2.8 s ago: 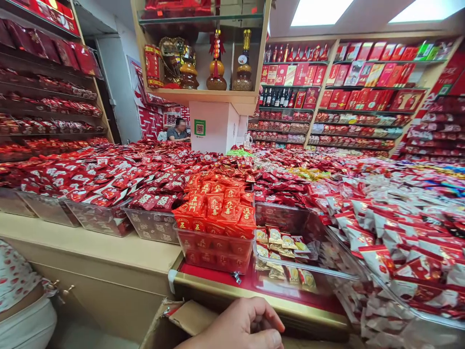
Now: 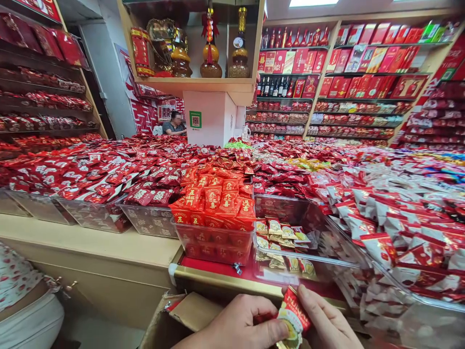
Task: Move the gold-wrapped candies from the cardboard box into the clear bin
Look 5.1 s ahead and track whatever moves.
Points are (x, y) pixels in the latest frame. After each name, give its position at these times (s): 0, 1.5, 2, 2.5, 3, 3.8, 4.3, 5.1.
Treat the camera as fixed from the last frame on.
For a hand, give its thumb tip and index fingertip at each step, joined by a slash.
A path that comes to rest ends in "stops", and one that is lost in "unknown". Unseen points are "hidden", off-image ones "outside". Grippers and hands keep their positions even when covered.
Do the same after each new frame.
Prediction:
red and gold wrapped candy: (292, 318) (289, 294) (282, 290) (287, 221) hidden hidden hidden hidden
red and gold wrapped candy: hidden hidden hidden hidden hidden (258, 289) (260, 279) hidden
left hand: (295, 329)/(295, 347) (282, 303)/(283, 325) (278, 296)/(284, 322) (277, 304)/(282, 320) (276, 323)/(281, 325) (258, 272)/(259, 273) (258, 274)/(250, 258) (264, 289)/(263, 285)
right hand: (295, 292)/(289, 311) (296, 307)/(304, 304) (294, 303)/(299, 299) (280, 194)/(280, 197) unknown

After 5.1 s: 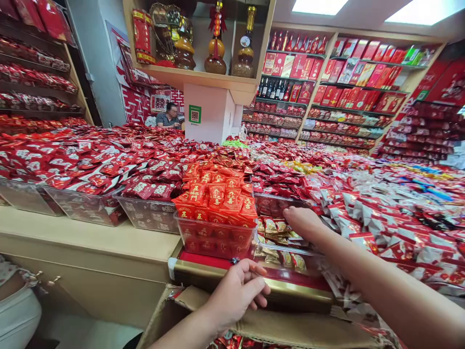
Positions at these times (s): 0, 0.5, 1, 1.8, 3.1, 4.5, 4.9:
red and gold wrapped candy: hidden hidden hidden (276, 287) (264, 284) hidden hidden
left hand: (267, 280)/(265, 276) (268, 291)/(268, 288) (277, 298)/(277, 296) (280, 282)/(280, 270) (274, 278)/(263, 259) (278, 315)/(280, 309) (278, 315)/(281, 309)

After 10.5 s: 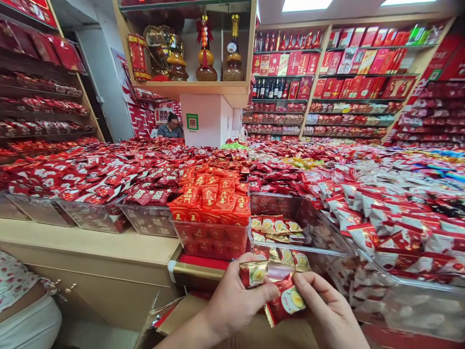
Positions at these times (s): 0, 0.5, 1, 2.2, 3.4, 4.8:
red and gold wrapped candy: (286, 300) (283, 293) (262, 316) (264, 231) (260, 260) (260, 260)
red and gold wrapped candy: (256, 273) (250, 273) (238, 285) (231, 283) (246, 307) (270, 210)
left hand: (285, 293)/(269, 281) (276, 292)/(275, 282) (266, 309)/(258, 283) (244, 289)/(245, 285) (262, 311)/(266, 296) (261, 312)/(253, 309)
right hand: (299, 282)/(293, 291) (295, 301)/(291, 299) (269, 304)/(265, 297) (264, 267)/(266, 255) (252, 304)/(247, 305) (274, 213)/(280, 212)

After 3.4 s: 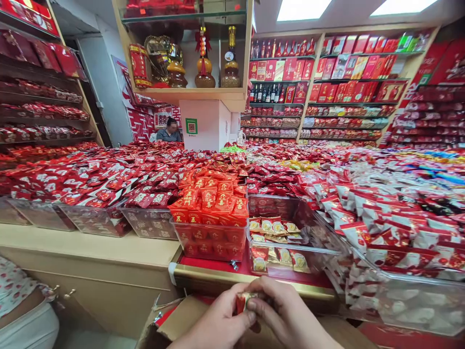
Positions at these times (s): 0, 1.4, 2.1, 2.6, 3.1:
red and gold wrapped candy: (246, 302) (268, 210) hidden hidden hidden
left hand: (260, 306)/(264, 293) (259, 307)/(252, 305) (267, 332)/(266, 329) (267, 337)/(269, 334) (267, 338)/(269, 333)
right hand: (251, 300)/(246, 301) (272, 213)/(278, 212) (254, 220)/(258, 222) (258, 224)/(258, 221) (261, 231)/(259, 228)

